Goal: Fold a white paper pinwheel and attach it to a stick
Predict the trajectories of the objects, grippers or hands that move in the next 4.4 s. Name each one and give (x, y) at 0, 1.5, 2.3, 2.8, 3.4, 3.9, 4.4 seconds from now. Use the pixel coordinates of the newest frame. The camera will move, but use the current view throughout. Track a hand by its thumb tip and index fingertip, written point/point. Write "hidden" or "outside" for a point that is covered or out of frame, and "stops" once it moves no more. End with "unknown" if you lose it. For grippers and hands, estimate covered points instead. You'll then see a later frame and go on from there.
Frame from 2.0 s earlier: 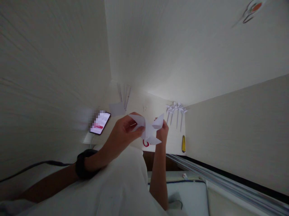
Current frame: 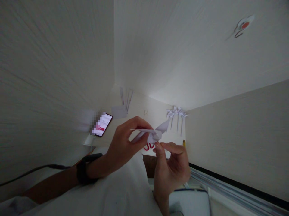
short wooden toothpick: hidden hidden (153, 142) (161, 144) (153, 142) (154, 142) hidden
right hand: (156, 144)/(160, 147) (163, 146)/(163, 135) (154, 147)/(159, 153) (162, 146)/(165, 154) (153, 148)/(157, 153) (153, 148)/(156, 155) (154, 143)/(157, 150)

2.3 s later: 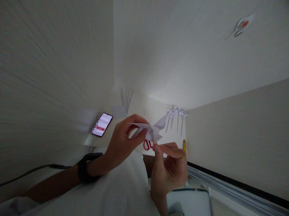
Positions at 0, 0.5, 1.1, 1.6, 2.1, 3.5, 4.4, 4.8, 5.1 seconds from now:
short wooden toothpick: (153, 141) (161, 143) (153, 141) (154, 141) hidden (150, 138) hidden hidden hidden
right hand: (155, 146)/(159, 152) (162, 145)/(165, 153) (153, 147)/(157, 152) (153, 147)/(156, 154) (154, 142)/(157, 149) (151, 143)/(152, 142) (158, 142)/(149, 135) (153, 141)/(155, 142) (153, 140)/(154, 145)

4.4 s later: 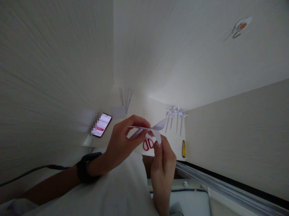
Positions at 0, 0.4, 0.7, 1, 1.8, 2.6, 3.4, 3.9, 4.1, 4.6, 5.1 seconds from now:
left hand: (144, 130)/(148, 127) (142, 133)/(149, 130) (143, 134)/(150, 132) (144, 132)/(150, 132) (145, 133)/(149, 131) (145, 135)/(146, 126) (149, 136)/(146, 123) (149, 138)/(145, 120) (149, 138)/(144, 117) (146, 133)/(146, 126) (148, 132)/(150, 134)
right hand: (157, 142)/(149, 136) (153, 141)/(154, 142) (152, 141)/(154, 145) (152, 142)/(153, 148) (150, 145)/(153, 150) (152, 141)/(151, 145) (150, 139)/(151, 144) (149, 138)/(150, 145) (149, 138)/(150, 143) (148, 140)/(149, 145) (148, 143)/(150, 148)

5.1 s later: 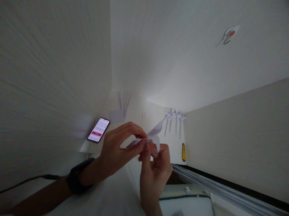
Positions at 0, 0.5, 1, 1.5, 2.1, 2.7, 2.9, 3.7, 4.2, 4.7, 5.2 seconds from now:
white paper pinwheel: (149, 139) (151, 148) (150, 153) (149, 156) (149, 138) (150, 144) (150, 144) (146, 143) (155, 137) (150, 151) (146, 152)
short wooden toothpick: hidden hidden (144, 136) (144, 138) (149, 139) (155, 140) (155, 141) (153, 141) (150, 141) (147, 142) (143, 142)
left hand: (144, 137)/(146, 140) (150, 155)/(156, 147) (147, 156)/(155, 152) (146, 162)/(154, 155) (141, 138)/(146, 139) (149, 149)/(154, 141) (150, 152)/(154, 141) (143, 131)/(138, 145) (149, 149)/(152, 141) (149, 146)/(147, 143) (143, 143)/(138, 141)
right hand: (145, 148)/(147, 153) (147, 155)/(149, 158) (146, 158)/(149, 161) (146, 162)/(148, 160) (144, 152)/(158, 144) (160, 141)/(158, 146) (159, 141)/(157, 147) (158, 143)/(157, 143) (151, 145)/(149, 145) (158, 144)/(155, 142) (156, 138)/(146, 134)

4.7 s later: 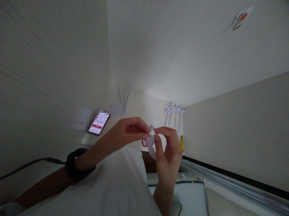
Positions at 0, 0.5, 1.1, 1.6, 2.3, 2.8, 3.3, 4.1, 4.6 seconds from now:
white paper pinwheel: (152, 142) (147, 142) (150, 140) (154, 141) (154, 140) (153, 133) (147, 132) (148, 129) (151, 132)
left hand: (151, 137)/(148, 134) (145, 133)/(140, 132) (147, 137)/(147, 123) (147, 145)/(149, 129) (148, 146)/(150, 130) (151, 140)/(150, 132) (150, 134)/(150, 126) (148, 133)/(151, 125) (148, 137)/(150, 131)
right hand: (159, 135)/(157, 133) (157, 130)/(146, 126) (157, 133)/(159, 127) (162, 133)/(166, 127) (162, 133)/(167, 127) (162, 134)/(169, 127) (146, 153)/(151, 146) (157, 137)/(157, 139) (158, 136)/(158, 137)

